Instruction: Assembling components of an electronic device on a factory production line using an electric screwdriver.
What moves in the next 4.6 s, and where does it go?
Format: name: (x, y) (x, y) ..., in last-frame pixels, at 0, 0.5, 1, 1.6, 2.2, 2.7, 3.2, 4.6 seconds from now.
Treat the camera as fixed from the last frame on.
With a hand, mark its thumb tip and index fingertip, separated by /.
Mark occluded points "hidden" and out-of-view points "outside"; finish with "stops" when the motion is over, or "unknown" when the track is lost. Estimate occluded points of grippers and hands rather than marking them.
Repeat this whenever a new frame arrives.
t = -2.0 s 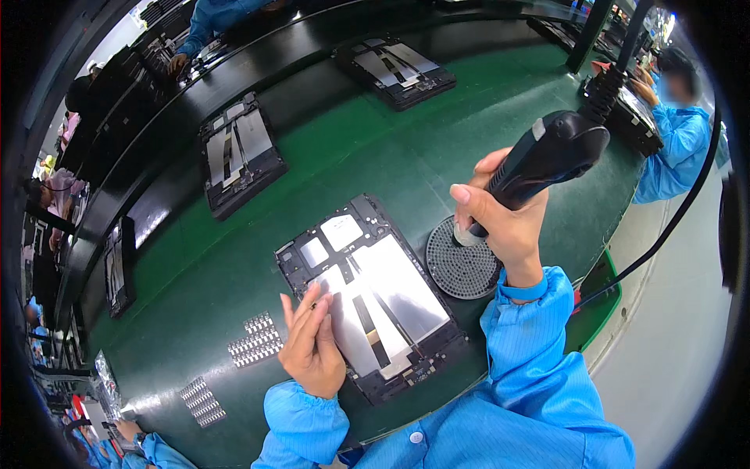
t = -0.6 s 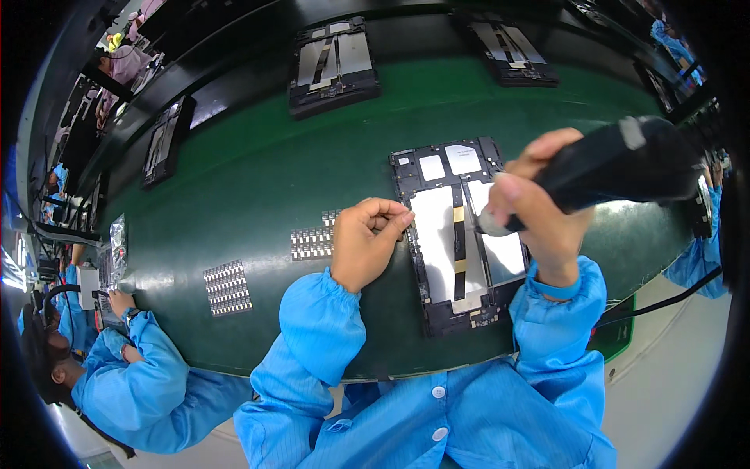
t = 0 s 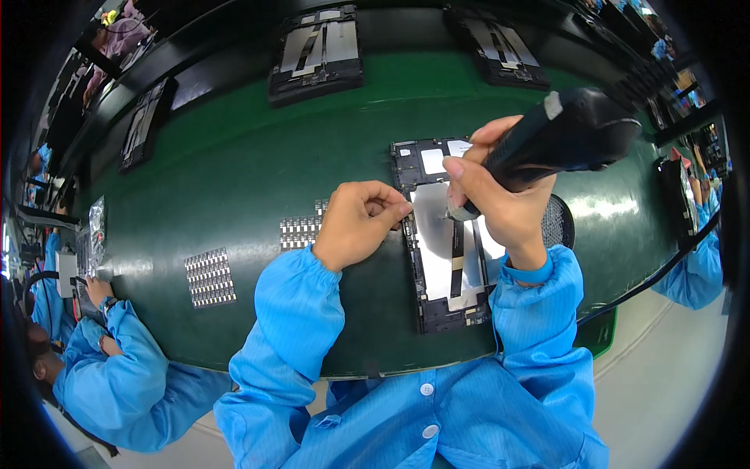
black electric screwdriver: (545, 143) (556, 125) (522, 116) (512, 146) (632, 200) (628, 189) (628, 188) (644, 193)
notched sheet of small circuit boards: (302, 229) (302, 229) (302, 229) (302, 229) (302, 229) (361, 220) (372, 217) (312, 212)
left hand: (406, 208)/(403, 208) (420, 204)/(411, 202) (414, 202)/(401, 195) (406, 202)/(397, 196) (306, 216)/(297, 196) (322, 213)/(314, 208) (353, 223)/(351, 220) (395, 247)/(403, 235)
right hand: (451, 163)/(479, 137) (441, 154)/(472, 118) (411, 154)/(439, 116) (386, 179)/(412, 145) (590, 195)/(608, 162) (576, 174)/(590, 173) (576, 172)/(585, 174) (570, 177)/(595, 160)

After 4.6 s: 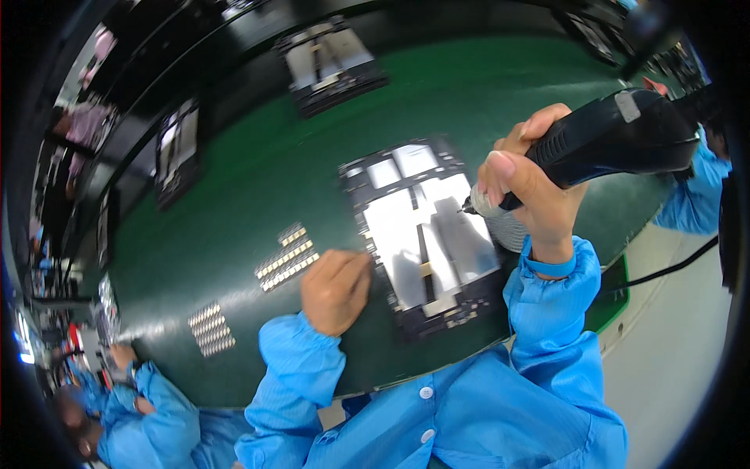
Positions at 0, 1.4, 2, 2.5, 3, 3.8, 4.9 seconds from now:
black electric screwdriver: (592, 143) (430, 129) (543, 163) (485, 226) (461, 206) (456, 184) (612, 145)
black tablet chassis with silver panel: (424, 234) (424, 234) (436, 236) (412, 138) (300, 76) stops
black tablet chassis with silver panel: (330, 64) (330, 64) (330, 64) (330, 64) (288, 72) (262, 96) (434, 229)
left hand: (363, 270)/(366, 257) (357, 263)/(360, 249) (399, 310)/(402, 284) (398, 220)/(400, 186) (316, 121)/(314, 94) (244, 137)/(236, 110) (453, 330)/(454, 304)
right hand: (495, 157)/(522, 127) (343, 191)/(365, 163) (447, 198)/(477, 155) (429, 287)/(441, 262) (460, 246)/(465, 219) (449, 229)/(442, 190) (555, 147)/(570, 139)

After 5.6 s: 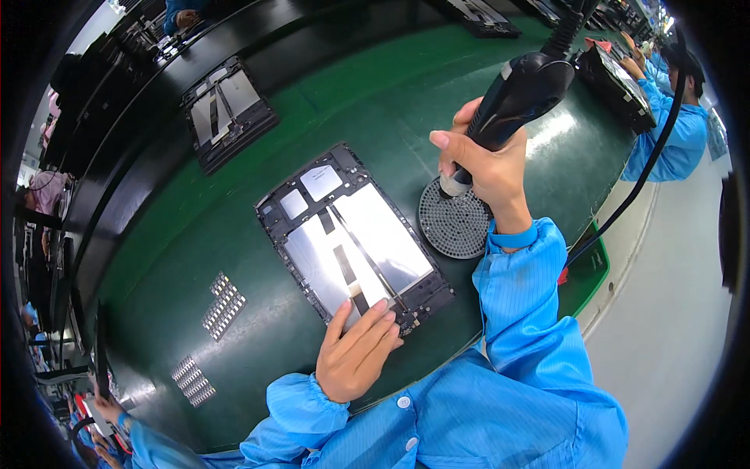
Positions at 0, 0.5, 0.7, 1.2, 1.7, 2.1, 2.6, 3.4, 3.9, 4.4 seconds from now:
black electric screwdriver: (511, 111) (491, 113) (522, 130) (286, 157) (268, 181) (231, 196) (232, 191) (237, 190) (525, 119) (494, 111)
black tablet chassis with silver panel: (352, 244) (334, 260) stops
left hand: (395, 344)/(393, 328) (282, 321)/(276, 318) (267, 311)/(259, 307) (267, 288)/(264, 284) (288, 262)/(284, 257) (286, 261)/(282, 258) (283, 258)/(283, 260) (281, 266)/(281, 266) (220, 304)/(201, 294) (234, 309)/(213, 296)
right hand: (438, 133)/(456, 120) (408, 145)/(430, 133) (445, 143)/(471, 115) (227, 231)/(238, 205) (223, 239)/(229, 200) (202, 261)/(203, 228) (208, 255)/(204, 224) (209, 263)/(199, 222) (436, 135)/(466, 119) (409, 141)/(436, 124)

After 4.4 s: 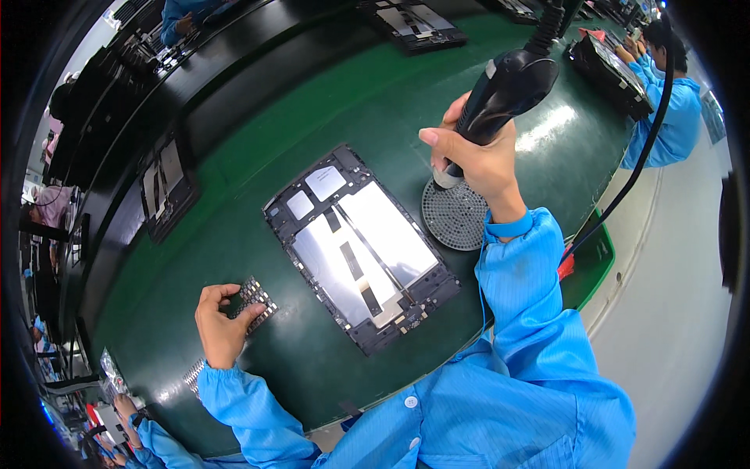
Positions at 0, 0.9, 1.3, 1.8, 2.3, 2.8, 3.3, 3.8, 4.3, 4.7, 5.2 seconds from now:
black electric screwdriver: (498, 106) (270, 153) (271, 148) (271, 146) (263, 156) (358, 116) (421, 185) (376, 221) (370, 231) (400, 186) (547, 87)
black tablet chassis with silver panel: (357, 246) (357, 246) (357, 246) (357, 246) (357, 246) (359, 244) (243, 126) (218, 136) stops
black tablet chassis with silver panel: (416, 23) (416, 23) (416, 23) (416, 23) (416, 23) (416, 23) (416, 23) (416, 23) (375, 22) (361, 100) (358, 247)
notched sheet of small circuit boards: (250, 305) (268, 308) (256, 295) stops
left hand: (257, 308)/(235, 296) (264, 296)/(254, 293) (291, 283)/(287, 279) (267, 277)/(263, 268) (269, 282)/(265, 271) (409, 342)/(388, 311) (255, 178)/(243, 169) (350, 107)/(328, 85) (326, 76)/(338, 43) (332, 185)/(340, 144) (365, 349)/(368, 327)
right hand: (426, 135)/(449, 119) (232, 246)/(233, 205) (236, 225)/(239, 191) (240, 220)/(242, 190) (234, 237)/(237, 210) (358, 139)/(303, 112) (459, 199)/(366, 188) (406, 256)/(374, 225) (389, 251)/(371, 231) (427, 205)/(400, 214) (578, 99)/(483, 96)

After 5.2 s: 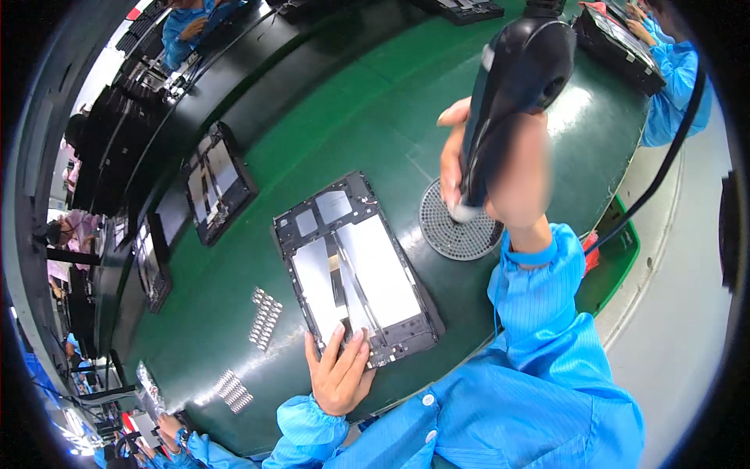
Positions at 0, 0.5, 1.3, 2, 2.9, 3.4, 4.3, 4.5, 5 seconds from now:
black electric screwdriver: (510, 106) (499, 109) (480, 107) (293, 210) (256, 232) (258, 236) (356, 176) (491, 101) (466, 103)
black tablet chassis with silver panel: (355, 272) (378, 268) stops
notched sheet of small circuit boards: (265, 319) (265, 319) (265, 319) (265, 319) (265, 319) (265, 319) (275, 309) stops
left hand: (365, 365)/(364, 346) (363, 334)/(327, 300) (297, 290)/(295, 279) (319, 316)/(314, 309) (327, 274)/(321, 271) (328, 273)/(326, 271) (297, 284)/(287, 276) (275, 312)/(260, 308) (279, 311)/(266, 298)
right hand: (547, 117)/(442, 125) (525, 118)/(449, 117) (499, 117)/(439, 116) (299, 236)/(271, 223) (272, 245)/(244, 240) (272, 257)/(249, 244) (457, 176)/(295, 177) (565, 95)/(440, 97) (499, 101)/(422, 109)

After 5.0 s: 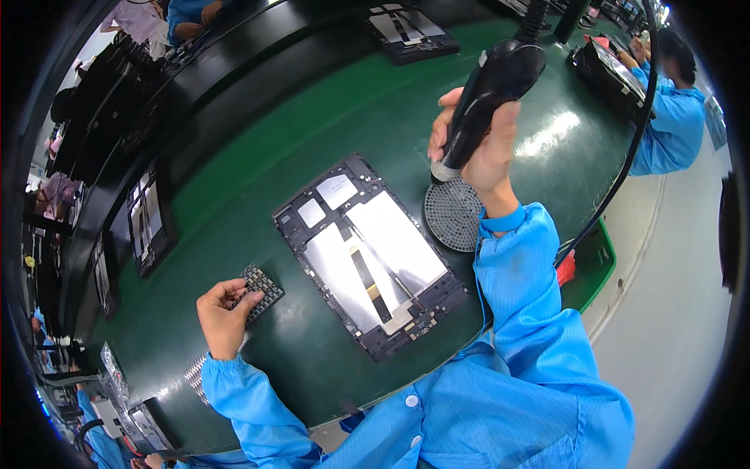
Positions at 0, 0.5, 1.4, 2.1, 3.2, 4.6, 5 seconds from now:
black electric screwdriver: (486, 103) (486, 104) (316, 166) (266, 185) (437, 169) (365, 232) (410, 178)
black tablet chassis with silver panel: (369, 256) (369, 256) (369, 256) (369, 256) (365, 242) (235, 100) (235, 100)
black tablet chassis with silver panel: (410, 33) (410, 33) (410, 33) (410, 33) (410, 33) (337, 52) (335, 119)
notched sheet of small circuit boards: (258, 293) (262, 292) (259, 282) (245, 292) (242, 288) hidden hidden
left hand: (257, 297)/(244, 282) (257, 287)/(249, 270) (259, 277)/(254, 271) (249, 276)/(248, 266) (403, 330)/(394, 306) (311, 95)/(319, 60) (319, 190)/(324, 157)
right hand: (520, 106)/(440, 102) (515, 111)/(438, 106) (369, 158)/(277, 185) (303, 178)/(244, 202) (513, 182)/(380, 149) (378, 253)/(371, 231) (458, 195)/(389, 212)

